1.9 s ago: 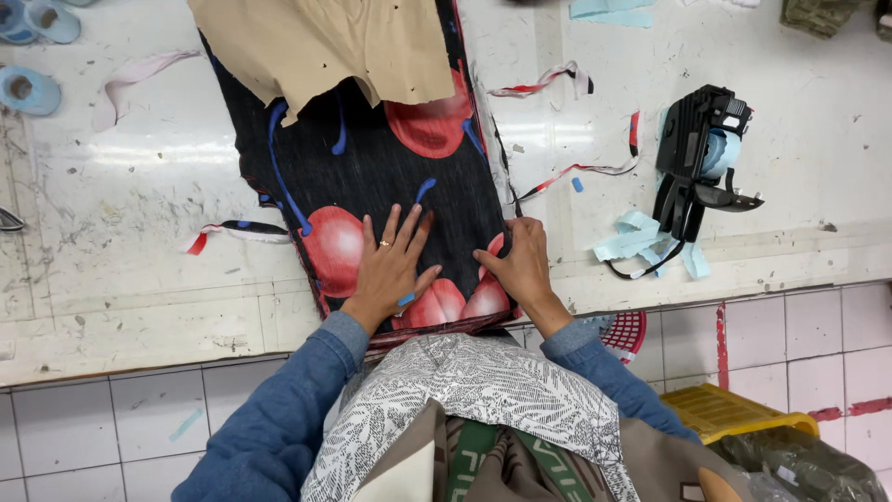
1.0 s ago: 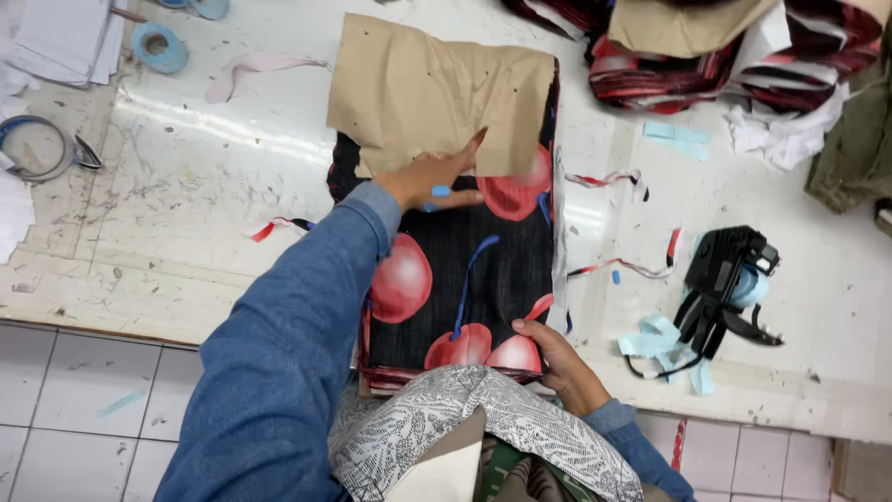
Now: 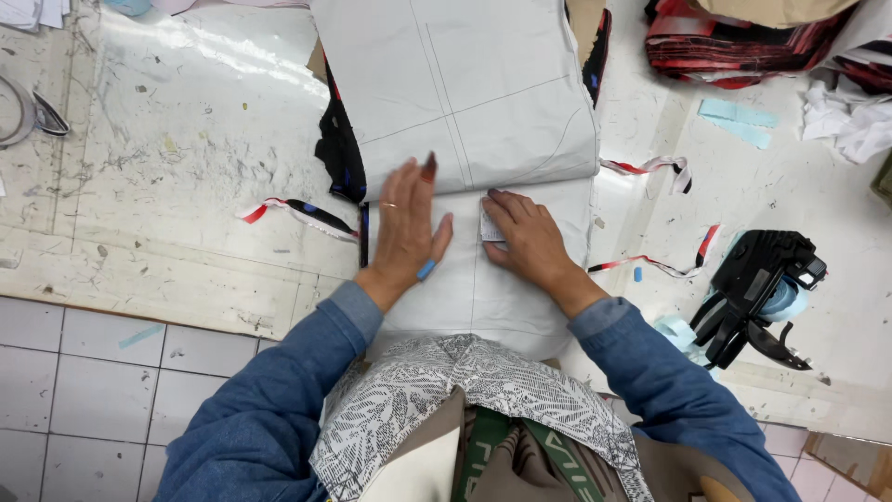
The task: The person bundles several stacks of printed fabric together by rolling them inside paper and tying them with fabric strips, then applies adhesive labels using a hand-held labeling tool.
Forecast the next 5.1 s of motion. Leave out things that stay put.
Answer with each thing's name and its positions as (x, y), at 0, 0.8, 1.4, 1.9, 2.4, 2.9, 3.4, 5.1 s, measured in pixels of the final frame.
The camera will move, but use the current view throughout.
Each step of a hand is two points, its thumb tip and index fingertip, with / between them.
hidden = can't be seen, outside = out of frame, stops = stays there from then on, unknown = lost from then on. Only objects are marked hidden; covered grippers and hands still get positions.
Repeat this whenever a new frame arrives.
stack of black cherry-print fabric with paper sheets: (474, 181) (496, 194) (463, 199) (465, 204) (468, 174) (458, 192) (441, 194) (453, 155)
small white paper tag: (493, 222) (675, 170) (675, 170) (675, 170) (675, 170) (675, 170) (675, 170) (653, 168)
left hand: (451, 219)/(429, 174) (405, 267)/(358, 229) (374, 242)/(305, 189) (469, 198)/(522, 145) (486, 222)/(518, 163) (446, 310)/(442, 258) (432, 360)/(423, 289) (415, 220)/(331, 152)
right hand: (493, 250)/(486, 210) (594, 274)/(595, 271) (507, 333)/(528, 319) (500, 357)/(524, 332) (537, 314)/(563, 293) (500, 306)/(519, 281) (472, 360)/(483, 350) (645, 172)/(663, 148)

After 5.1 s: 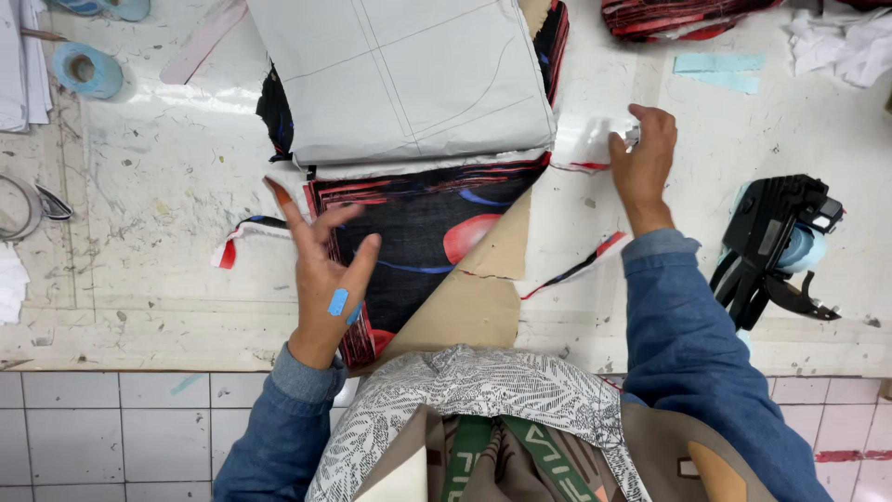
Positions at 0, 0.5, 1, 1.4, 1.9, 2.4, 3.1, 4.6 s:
small white paper tag: (631, 137) (666, 164) (658, 186) (702, 278) (693, 254) (644, 275) (710, 206) (672, 222)
black hand-held label gun: (774, 244) (774, 244) (774, 244) (774, 244) (774, 244) (771, 250) (732, 341) (615, 382)
right hand: (618, 144)/(631, 116) (689, 168)/(681, 159) (676, 199)/(682, 197) (681, 315)/(713, 278) (752, 295)/(772, 274) (740, 335)/(759, 317) (754, 410)/(757, 378) (664, 416)/(639, 453)

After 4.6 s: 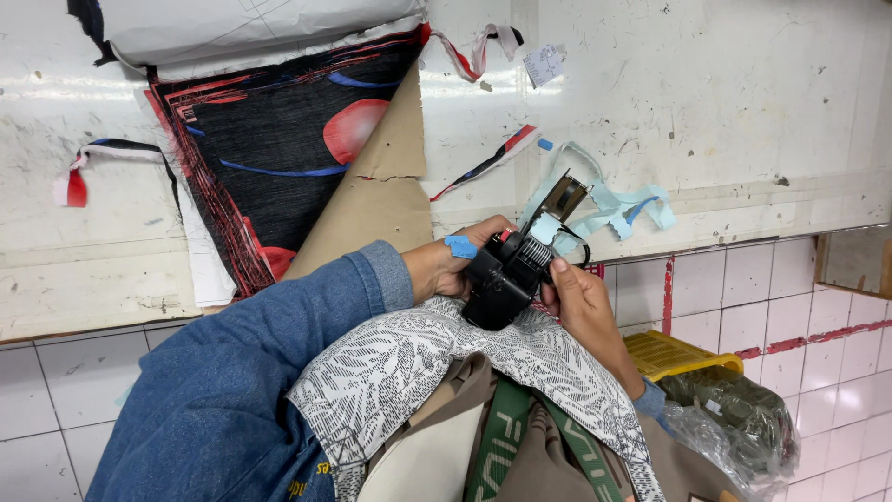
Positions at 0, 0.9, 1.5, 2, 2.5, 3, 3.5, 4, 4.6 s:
black hand-held label gun: (523, 258) (517, 248) (519, 244) (517, 240) (516, 241) (514, 240) (522, 234) (479, 245) (485, 210)
left hand: (515, 243)/(513, 265) (510, 237)/(511, 255) (510, 233)/(512, 251) (509, 233)/(509, 249) (512, 229)/(512, 249) (509, 229)/(509, 249) (519, 216)/(517, 229) (434, 175)/(431, 135) (308, 203)/(278, 164)
right hand: (559, 265)/(544, 312) (550, 261)/(542, 300) (556, 255)/(547, 298) (555, 255)/(550, 293) (561, 254)/(539, 288) (540, 261)/(537, 286) (551, 261)/(552, 266) (524, 268)/(515, 243) (515, 248)/(512, 231)

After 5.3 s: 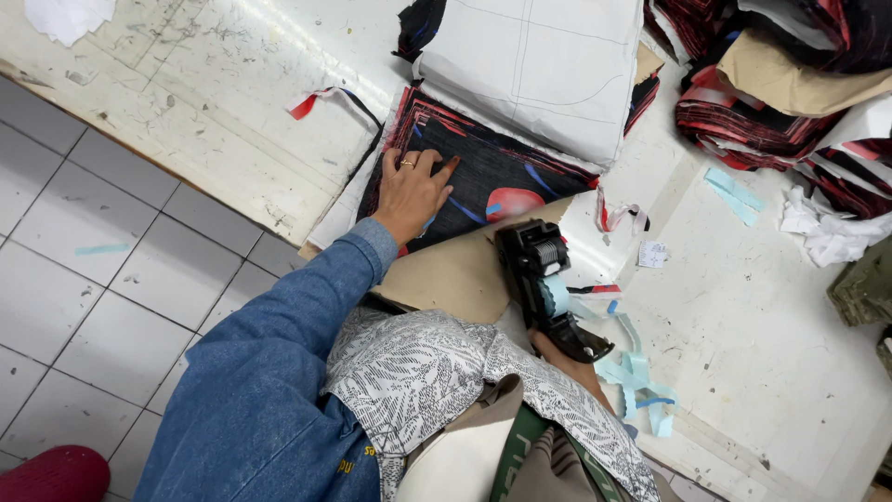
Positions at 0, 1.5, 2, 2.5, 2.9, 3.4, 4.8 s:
black hand-held label gun: (544, 282) (535, 267) (574, 271) (547, 258) (538, 266) (576, 258) (569, 256)
left hand: (452, 192)/(451, 178) (452, 213)/(456, 180) (481, 248)/(475, 238) (475, 211)/(475, 201) (447, 205)/(450, 181) (471, 235)/(465, 225) (472, 242)/(464, 233)
right hand: (520, 338)/(533, 325) (526, 318)/(535, 325) (545, 314)/(551, 327) (530, 311)/(542, 330) (530, 313)/(541, 328) (543, 297)/(545, 327) (534, 301)/(543, 312)

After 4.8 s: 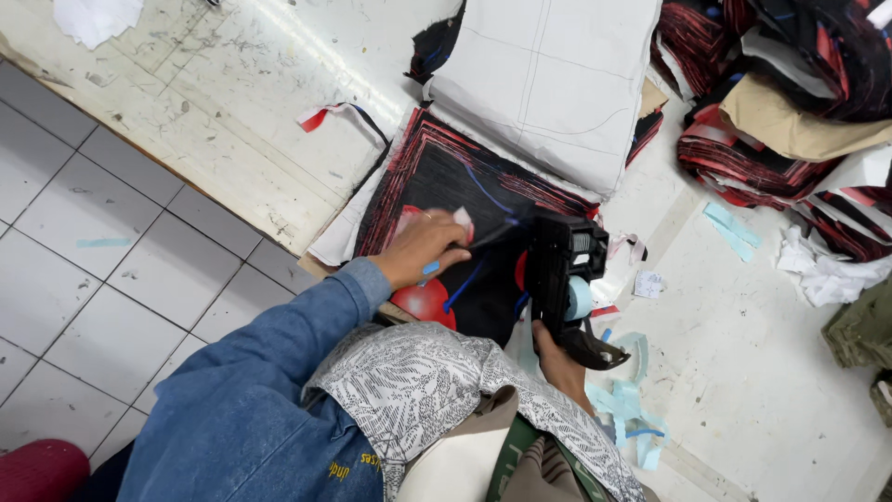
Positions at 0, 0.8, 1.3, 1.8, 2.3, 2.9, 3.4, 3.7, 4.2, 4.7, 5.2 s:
black hand-held label gun: (566, 283) (547, 280) (546, 284) (553, 277) (543, 284) (523, 289) (563, 277) (546, 282) (547, 273) (542, 283) (581, 267)
left hand: (471, 263)/(464, 254) (470, 238)/(467, 242) (440, 236)/(442, 224) (472, 241)/(460, 254) (434, 229)/(444, 208) (457, 231)/(453, 216) (457, 251)/(455, 239) (447, 236)/(448, 227) (471, 243)/(466, 250) (444, 236)/(446, 223) (481, 283)/(474, 287)
right hand: (529, 326)/(537, 337) (514, 327)/(521, 338) (513, 327)/(538, 326) (516, 324)/(532, 327) (513, 333)/(533, 342) (505, 339)/(520, 334) (529, 319)/(539, 334) (518, 327)/(531, 337) (509, 314)/(524, 335) (517, 332)/(526, 346) (545, 307)/(543, 329)

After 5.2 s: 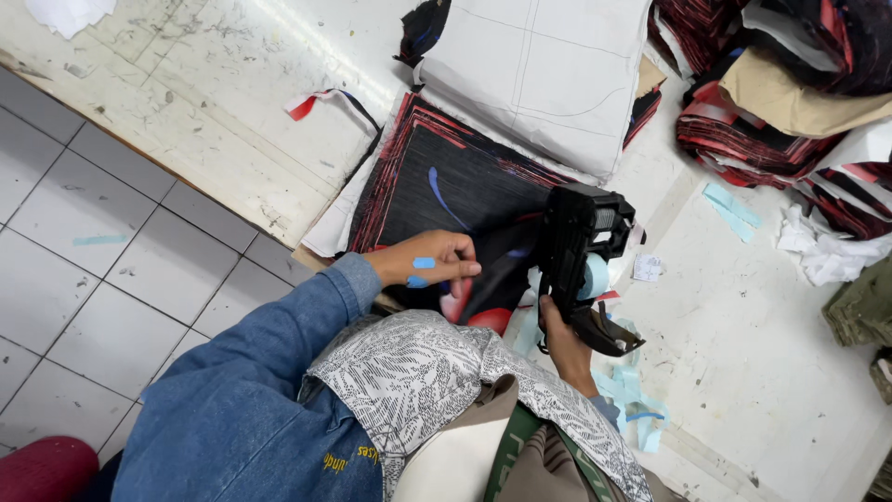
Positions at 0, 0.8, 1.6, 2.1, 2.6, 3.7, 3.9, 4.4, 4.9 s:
black hand-held label gun: (581, 262) (573, 269) (559, 266) (531, 279) (555, 267) (540, 269) (548, 268) (538, 270) (535, 272)
left hand: (482, 281)/(475, 284) (472, 271)/(467, 267) (472, 264)/(467, 268) (436, 226)/(435, 211) (470, 254)/(467, 256) (456, 230)/(455, 237) (446, 245)/(442, 237) (454, 235)/(453, 228) (433, 231)/(436, 217)
right hand: (546, 302)/(544, 324) (535, 310)/(539, 329) (524, 305)/(528, 323) (514, 324)/(521, 343) (525, 303)/(527, 324) (498, 307)/(520, 316) (512, 314)/(537, 315) (509, 313)/(519, 340) (507, 318)/(516, 326)

